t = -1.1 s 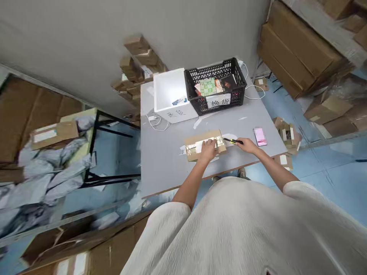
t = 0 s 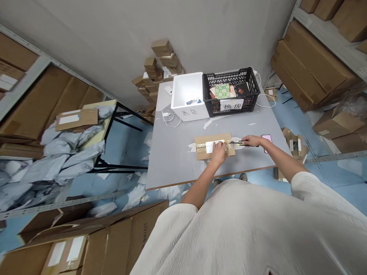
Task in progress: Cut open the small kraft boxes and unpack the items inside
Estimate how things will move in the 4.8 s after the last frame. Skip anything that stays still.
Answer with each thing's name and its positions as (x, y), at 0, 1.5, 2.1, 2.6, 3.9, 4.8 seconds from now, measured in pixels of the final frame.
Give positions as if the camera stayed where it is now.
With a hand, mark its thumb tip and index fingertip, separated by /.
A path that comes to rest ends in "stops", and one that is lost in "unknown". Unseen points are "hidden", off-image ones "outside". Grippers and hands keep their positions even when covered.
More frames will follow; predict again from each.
small kraft cardboard box: (214, 147) (214, 146) (215, 146) (215, 147) (220, 141) (212, 143)
black and yellow utility knife: (241, 142) (240, 144) (239, 138) (223, 134) (238, 136) (239, 140)
left hand: (227, 154)/(227, 145) (223, 142)/(222, 133) (223, 147)/(221, 138) (215, 157)/(213, 147) (231, 152)/(226, 136) (225, 154)/(226, 141)
right hand: (241, 145)/(244, 147) (242, 147)/(238, 142) (239, 141)/(238, 136) (224, 138)/(224, 135) (236, 139)/(238, 138) (238, 142)/(240, 143)

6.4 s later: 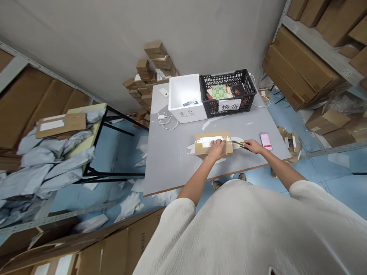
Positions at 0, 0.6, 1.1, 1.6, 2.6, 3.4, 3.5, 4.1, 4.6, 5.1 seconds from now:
small kraft cardboard box: (213, 144) (213, 144) (213, 144) (213, 144) (216, 142) (223, 141) (222, 139) (225, 143) (226, 141) (225, 137)
black and yellow utility knife: (241, 144) (240, 144) (240, 145) (241, 140) (233, 139) (241, 139) (242, 139) (245, 134) (244, 132) (232, 133)
left hand: (226, 154)/(226, 141) (221, 144)/(221, 133) (222, 141)/(221, 131) (222, 141)/(221, 132) (210, 155)/(202, 142) (211, 149)/(207, 141) (212, 150)/(209, 143) (212, 146)/(207, 143) (212, 147)/(212, 141) (214, 151)/(216, 141)
right hand: (242, 145)/(244, 147) (240, 146)/(238, 143) (240, 148)/(238, 144) (242, 143)/(242, 137) (233, 143)/(233, 140) unknown

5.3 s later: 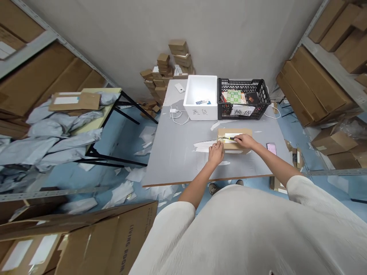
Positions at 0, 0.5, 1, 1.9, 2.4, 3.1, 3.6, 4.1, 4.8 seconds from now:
black and yellow utility knife: (233, 139) (229, 138) (250, 137) (264, 139) (258, 139) (257, 141) (261, 143) (256, 144) (258, 142)
left hand: (221, 153)/(224, 143) (221, 153)/(224, 143) (222, 150)/(222, 142) (240, 149)/(240, 139) (240, 150)/(240, 141) (240, 150)/(240, 140) (241, 146)/(240, 136) (235, 141)/(237, 130) (237, 138)/(237, 129)
right hand: (235, 139)/(233, 140) (230, 137)/(231, 139) (250, 139)/(252, 140) (266, 139)/(265, 143) (260, 140)/(258, 139) (258, 142)/(260, 146) (261, 144)/(263, 146) (257, 147)/(254, 143) (258, 145)/(256, 140)

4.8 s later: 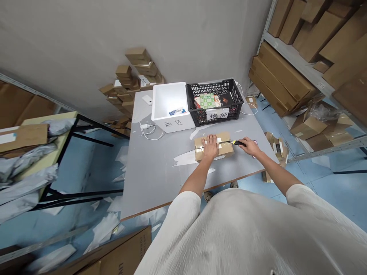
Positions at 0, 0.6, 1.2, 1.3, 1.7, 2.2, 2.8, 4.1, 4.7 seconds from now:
small kraft cardboard box: (214, 147) (214, 147) (214, 148) (214, 148) (212, 151) (209, 152) (206, 154) stops
black and yellow utility knife: (239, 143) (243, 137) (220, 138) (221, 138) (226, 150) (225, 153) (227, 157) (234, 157) (229, 155)
left hand: (217, 143)/(215, 134) (217, 144)/(215, 135) (208, 159)/(208, 152) (206, 158)/(204, 152) (203, 153)/(200, 148) (222, 151)/(210, 142) (213, 164)/(215, 148) (211, 152)/(211, 143) (210, 152)/(210, 142)
right hand: (239, 146)/(237, 141) (245, 141)/(244, 135) (221, 139)/(221, 138) (222, 139)/(222, 138) (226, 149)/(227, 148) (225, 149)/(227, 149) (225, 149)/(227, 151) (234, 150)/(235, 153) (232, 155)/(229, 150)

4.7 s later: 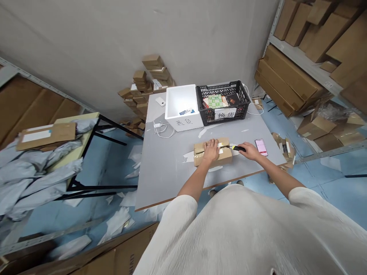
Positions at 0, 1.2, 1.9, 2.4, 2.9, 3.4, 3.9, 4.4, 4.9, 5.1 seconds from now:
black and yellow utility knife: (237, 148) (248, 147) (243, 158) stops
left hand: (218, 148)/(218, 139) (217, 156)/(215, 148) (209, 157)/(206, 149) (204, 159)/(197, 153) (202, 157)/(199, 154) (206, 170)/(204, 163) (207, 172)/(210, 160) (204, 169)/(195, 154) (205, 167)/(202, 146) (205, 167)/(202, 146)
right hand: (239, 151)/(236, 147) (246, 156)/(248, 153) (227, 151)/(228, 143) (227, 144)/(226, 136) (223, 140)/(223, 138) (221, 146)/(222, 140) (218, 152)/(221, 139) (222, 150)/(222, 137) (240, 146)/(241, 138) (240, 147)/(239, 139)

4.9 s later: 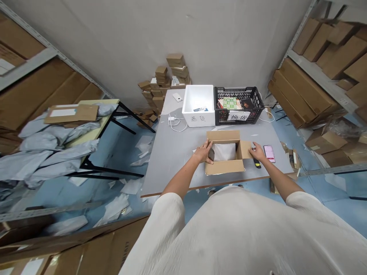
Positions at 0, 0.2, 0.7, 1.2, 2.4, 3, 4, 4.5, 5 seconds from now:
small kraft cardboard box: (225, 153) (226, 154) (225, 153) (224, 153) (223, 154) (221, 154) (222, 155) (210, 150) (193, 141)
item in translucent white wrapping: (224, 152) (224, 152) (215, 152) (214, 152) (265, 128) (249, 149) stops
left hand: (214, 164)/(213, 144) (213, 164)/(213, 144) (215, 165)/(213, 143) (216, 165)/(212, 141) (212, 165)/(211, 142) (210, 166)/(210, 144) (221, 178)/(222, 164) (208, 170)/(212, 156) (190, 160)/(193, 148)
right hand: (250, 149)/(252, 141) (249, 150)/(249, 142) (227, 148)/(226, 148) (226, 149)/(225, 147) (272, 131)/(273, 133) (255, 151)/(255, 152) (235, 165)/(234, 153) (225, 158)/(226, 148) (207, 148)/(208, 137)

